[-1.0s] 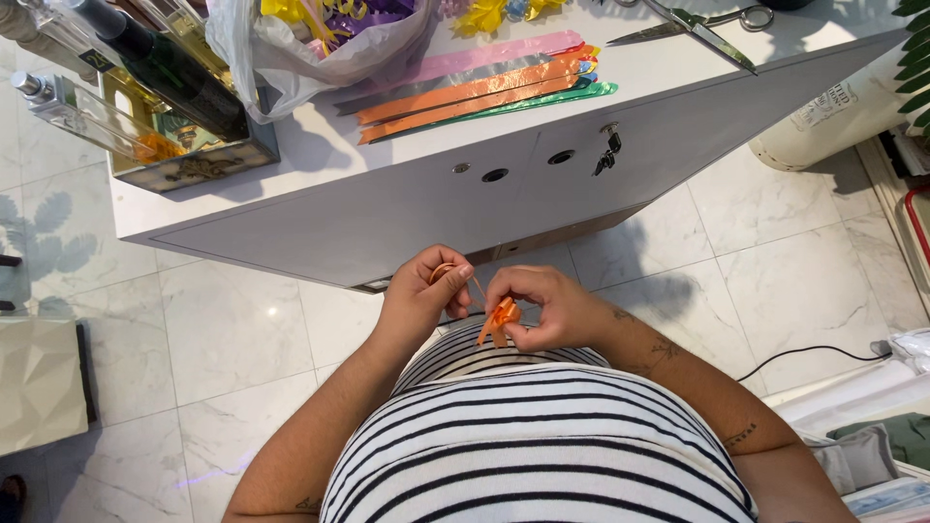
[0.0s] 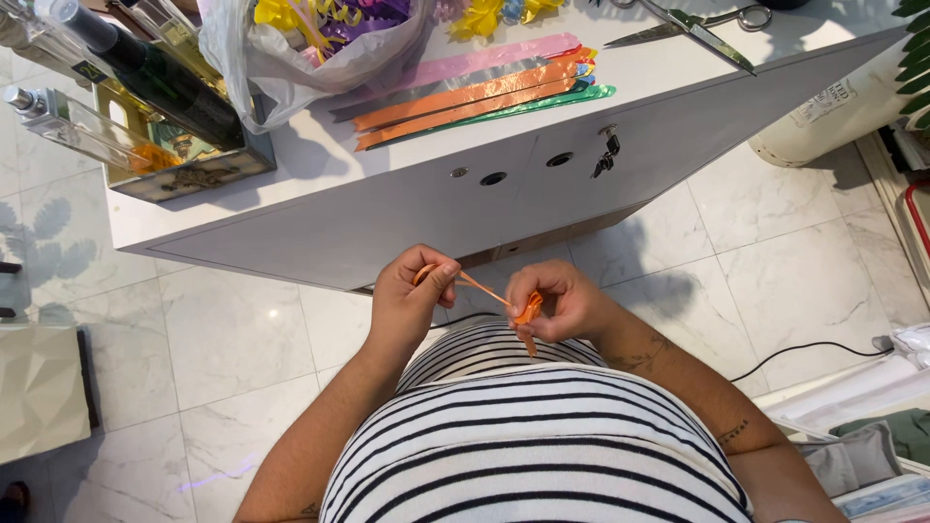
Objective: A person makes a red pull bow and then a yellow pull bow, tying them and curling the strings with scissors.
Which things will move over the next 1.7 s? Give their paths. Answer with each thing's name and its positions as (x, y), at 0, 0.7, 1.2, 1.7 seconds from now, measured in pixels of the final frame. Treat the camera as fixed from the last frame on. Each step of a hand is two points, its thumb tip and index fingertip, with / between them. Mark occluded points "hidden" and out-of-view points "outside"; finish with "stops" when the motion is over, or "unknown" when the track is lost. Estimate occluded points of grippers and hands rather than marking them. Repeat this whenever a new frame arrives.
orange ribbon pull bow: (527, 308) (485, 285) (495, 305) (495, 282)
left hand: (455, 264)/(457, 267) (474, 285)/(469, 285) (473, 284)/(468, 288) (415, 276)/(414, 285)
right hand: (515, 338)/(519, 320) (480, 309)/(480, 269) (481, 293)/(474, 285) (541, 275)/(539, 275)

